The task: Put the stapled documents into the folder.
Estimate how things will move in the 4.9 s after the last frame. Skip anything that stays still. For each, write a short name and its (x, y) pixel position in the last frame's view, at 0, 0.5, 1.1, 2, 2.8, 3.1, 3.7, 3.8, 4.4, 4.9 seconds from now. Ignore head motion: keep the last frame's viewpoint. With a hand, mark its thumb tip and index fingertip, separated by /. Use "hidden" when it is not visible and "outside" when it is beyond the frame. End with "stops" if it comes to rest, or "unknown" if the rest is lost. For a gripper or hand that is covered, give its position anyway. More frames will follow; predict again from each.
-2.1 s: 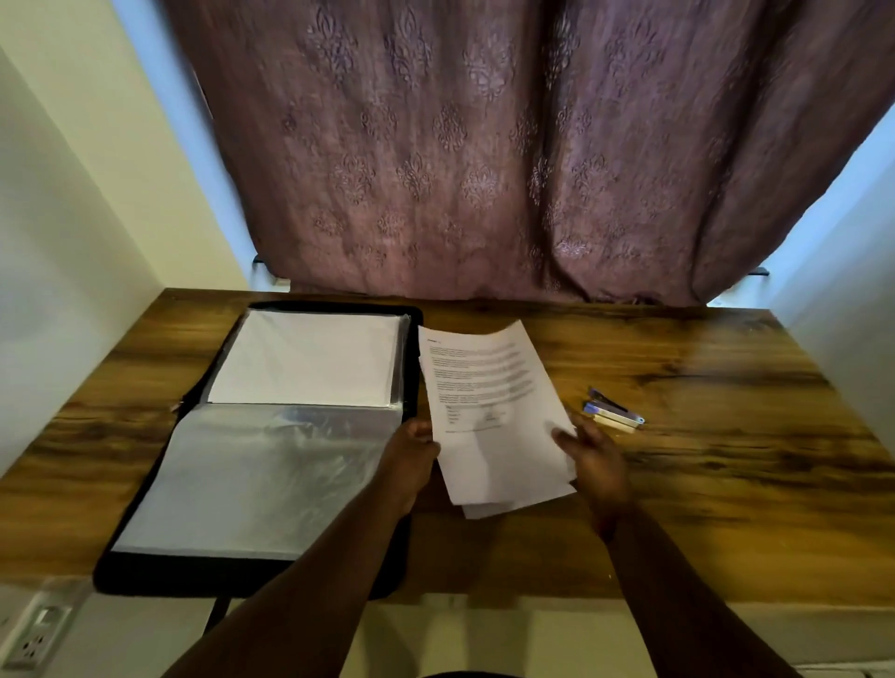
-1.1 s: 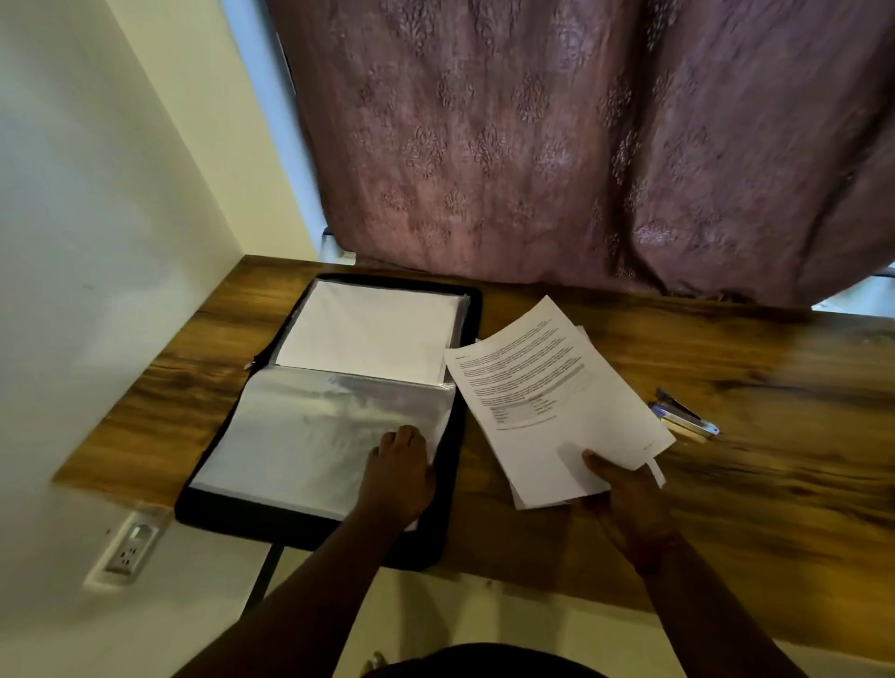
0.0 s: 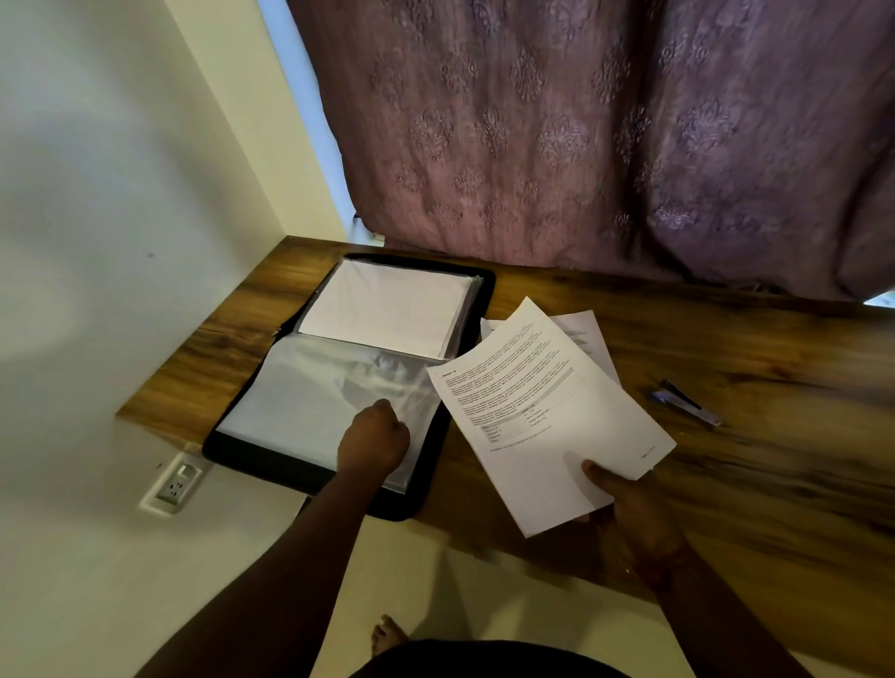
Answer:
stapled printed document: (550, 417) (531, 446) (515, 453) (498, 455) (496, 434) (495, 435) (495, 426) (486, 425) (430, 424) (380, 410)
left hand: (393, 425)/(390, 428) (388, 403)/(384, 415) (394, 437)/(390, 424) (415, 388)/(415, 380) (431, 363)/(428, 363) (432, 351)/(427, 357) (430, 386)/(431, 373) (421, 408)/(418, 391) (407, 460)/(402, 437) (411, 453)/(400, 450)
right hand: (583, 456)/(596, 440) (574, 498)/(580, 473) (562, 497)/(560, 471) (552, 496)/(546, 480) (559, 477)/(559, 486) (556, 487)/(556, 500) (552, 417)/(549, 412) (548, 408)/(546, 407) (507, 445)/(497, 435) (458, 411)/(465, 411)

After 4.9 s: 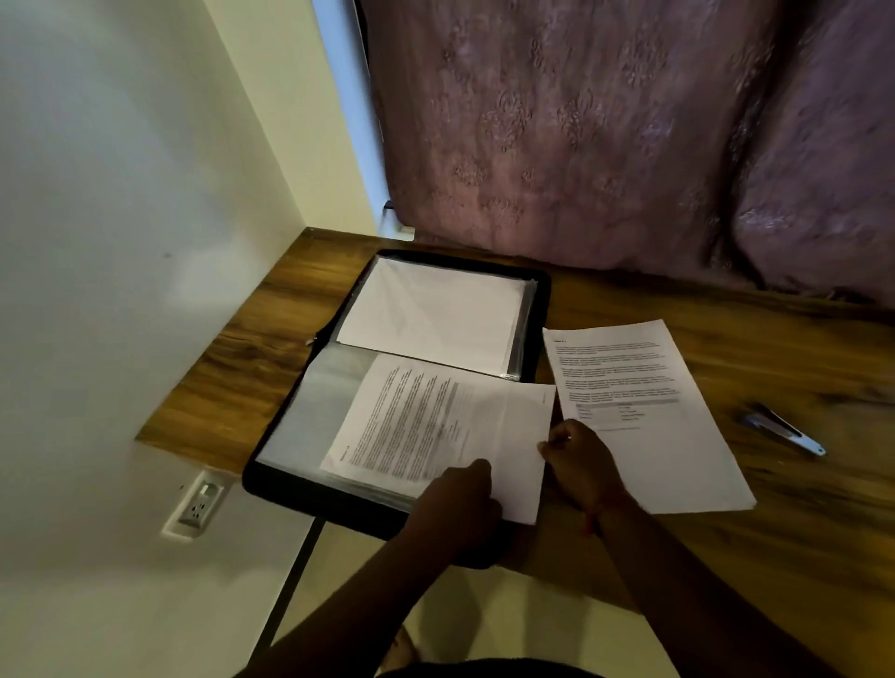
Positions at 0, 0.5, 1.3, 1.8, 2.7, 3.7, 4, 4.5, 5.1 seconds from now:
stapled printed document: (442, 435) (375, 420) (374, 420) (374, 420) (374, 420) (374, 420) (374, 420) (374, 420) (374, 334)
stapled printed document: (638, 415) (638, 415) (638, 415) (619, 416) (658, 425) (639, 414) stops
black zip folder with clear sleeves: (415, 380) (415, 380) (415, 380) (415, 380) (415, 380) (415, 380) (415, 380) (415, 380) (385, 372)
left hand: (493, 492)/(482, 490) (477, 474)/(489, 473) (549, 460)/(549, 453) (596, 464)/(591, 424) (629, 467)/(613, 470) (410, 445)/(410, 445) (409, 450)/(412, 443) (380, 487)/(392, 467) (374, 327)/(395, 321)
right hand: (535, 439)/(542, 439) (481, 441)/(471, 435) (606, 435)/(600, 438) (688, 463)/(712, 439) (695, 476)/(696, 466) (415, 497)/(431, 484) (413, 476)/(421, 472) (410, 481)/(416, 479) (472, 363)/(472, 351)

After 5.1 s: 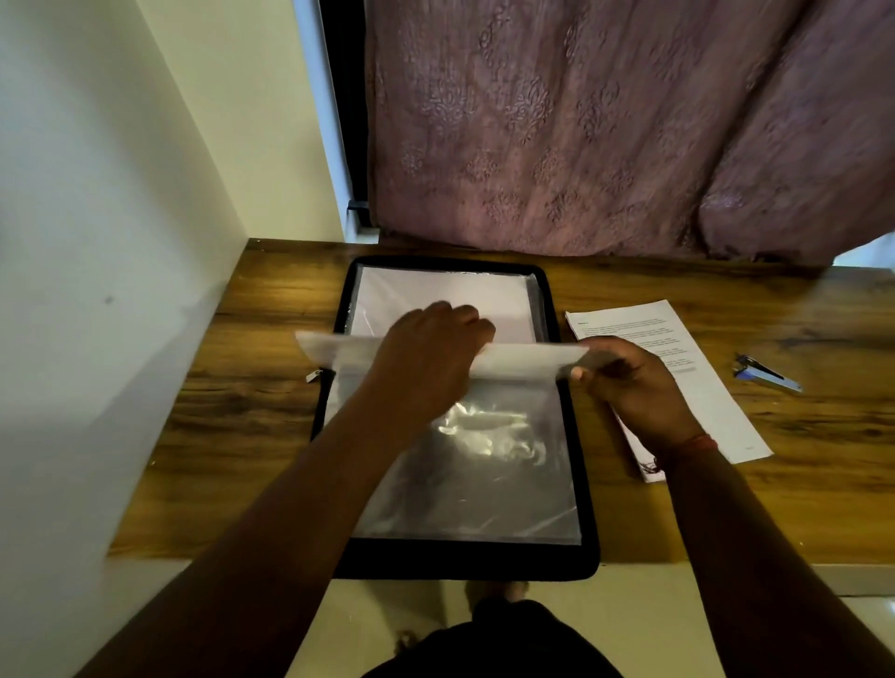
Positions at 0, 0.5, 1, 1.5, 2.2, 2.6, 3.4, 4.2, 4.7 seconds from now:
stapled printed document: (436, 358) (447, 308) (438, 318) stops
stapled printed document: (668, 386) (668, 386) (668, 386) (668, 386) (659, 388) (690, 366) (673, 371) (668, 394) (680, 381)
left hand: (457, 352)/(481, 342) (478, 314)/(484, 288) (489, 375)/(475, 337) (573, 446)/(572, 420) (649, 422)/(658, 383) (675, 411)/(660, 395) (586, 468)/(552, 435) (553, 445)/(536, 432) (547, 452)/(533, 442)
right hand: (574, 372)/(572, 360) (535, 286)/(538, 295) (524, 343)/(528, 314) (649, 406)/(659, 385) (723, 414)/(726, 390) (786, 389)/(763, 384) (724, 422)/(729, 415) (708, 461)/(714, 444) (741, 441)/(743, 422)

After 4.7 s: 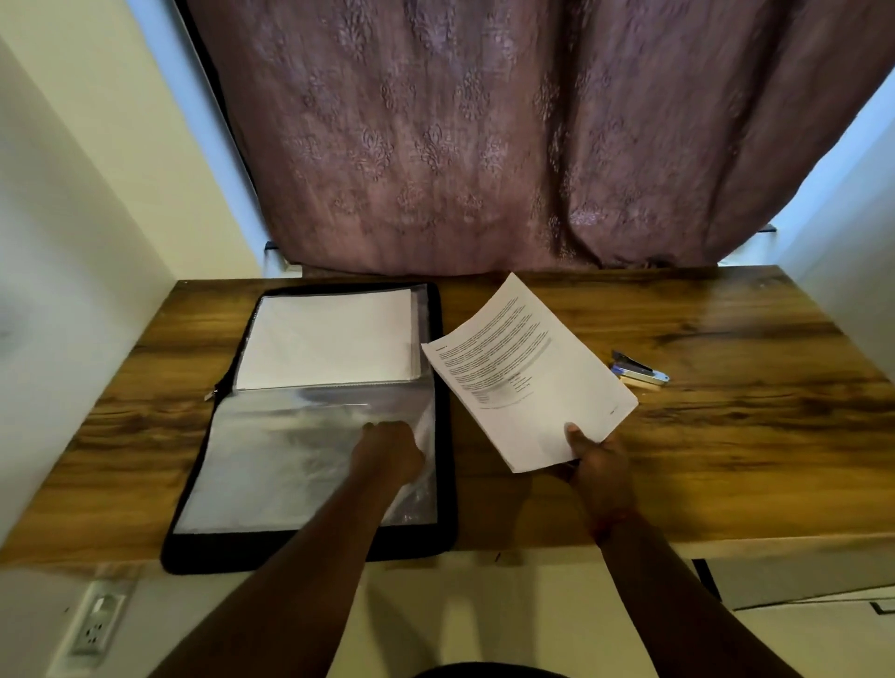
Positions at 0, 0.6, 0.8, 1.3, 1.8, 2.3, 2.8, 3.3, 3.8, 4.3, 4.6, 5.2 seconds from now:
stapled printed document: (530, 376) (541, 410) (547, 410) (555, 440) (547, 454) (545, 445) (547, 423) (538, 454) (526, 464) (514, 429) (507, 423) (492, 436)
left hand: (406, 449)/(400, 443) (406, 462)/(405, 465) (414, 443)/(406, 459) (412, 453)/(408, 451) (420, 481)/(406, 476) (426, 466)/(416, 462) (416, 485)/(401, 466) (421, 464)/(411, 469) (419, 429)/(412, 408) (413, 380)/(403, 389) (411, 374)/(406, 380) (430, 461)/(420, 451)
right hand: (570, 424)/(579, 408) (604, 451)/(601, 437) (611, 452)/(606, 436) (625, 469)/(620, 452) (623, 489)/(612, 464) (629, 491)/(615, 470) (615, 462)/(614, 443) (611, 477)/(595, 459) (603, 497)/(579, 474) (588, 459)/(573, 460) (584, 454)/(576, 457) (543, 406)/(543, 400)

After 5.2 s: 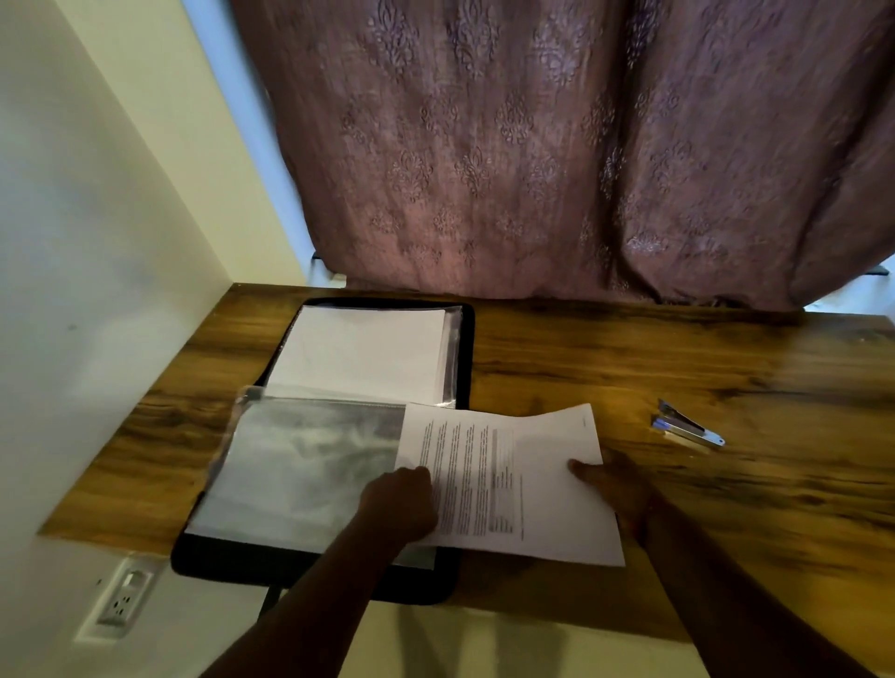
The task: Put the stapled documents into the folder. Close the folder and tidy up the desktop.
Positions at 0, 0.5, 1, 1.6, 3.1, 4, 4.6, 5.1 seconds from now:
stapled printed document: (506, 481) (427, 481) (339, 472) (316, 473) (316, 473) hidden hidden hidden
black zip folder with clear sleeves: (345, 418) (345, 418) (345, 418) (345, 418) (367, 421) (386, 404) (389, 424) (408, 432)
left hand: (433, 501)/(426, 487) (438, 509)/(425, 470) (451, 494)/(439, 478) (267, 477)/(268, 465) (298, 349)/(280, 352) (285, 370)/(292, 353) (289, 421)/(293, 394) (319, 409)/(299, 385)
right hand: (565, 458)/(567, 449) (517, 469)/(516, 460) (429, 461)/(431, 467) (426, 462)/(412, 484) (429, 356)/(466, 354) (490, 383)/(494, 368) (476, 430)/(490, 412) (468, 456)/(488, 439)

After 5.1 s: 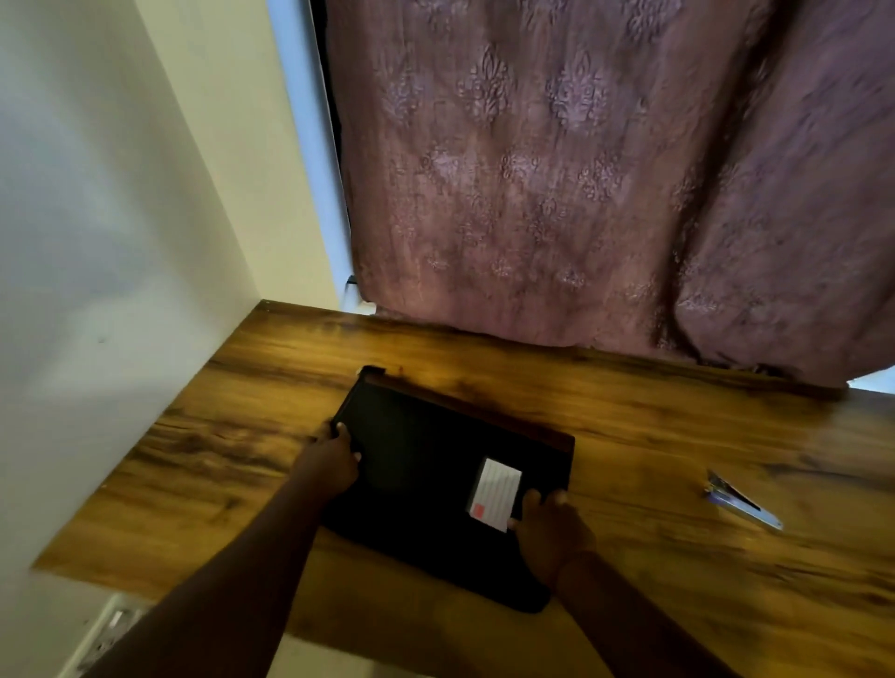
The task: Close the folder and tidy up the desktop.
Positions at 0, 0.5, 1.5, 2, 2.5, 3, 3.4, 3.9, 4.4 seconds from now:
black zip folder with clear sleeves: (447, 482) (463, 478) (467, 480) (455, 506) (454, 515) (462, 489) stops
left hand: (354, 448)/(333, 419) (382, 494)/(341, 480) (385, 472)/(355, 445) (408, 425)/(416, 389) (445, 420)/(469, 393) (493, 390)/(504, 384) (520, 390)/(520, 384) (509, 381)/(516, 380) (497, 382)/(506, 382)
right hand: (514, 517)/(532, 498) (540, 476)/(557, 435) (551, 495)/(566, 461) (463, 608)/(487, 581) (452, 519)/(462, 537) (505, 408)/(517, 386) (524, 398)/(540, 380) (532, 390)/(527, 385) (535, 392)/(534, 382)

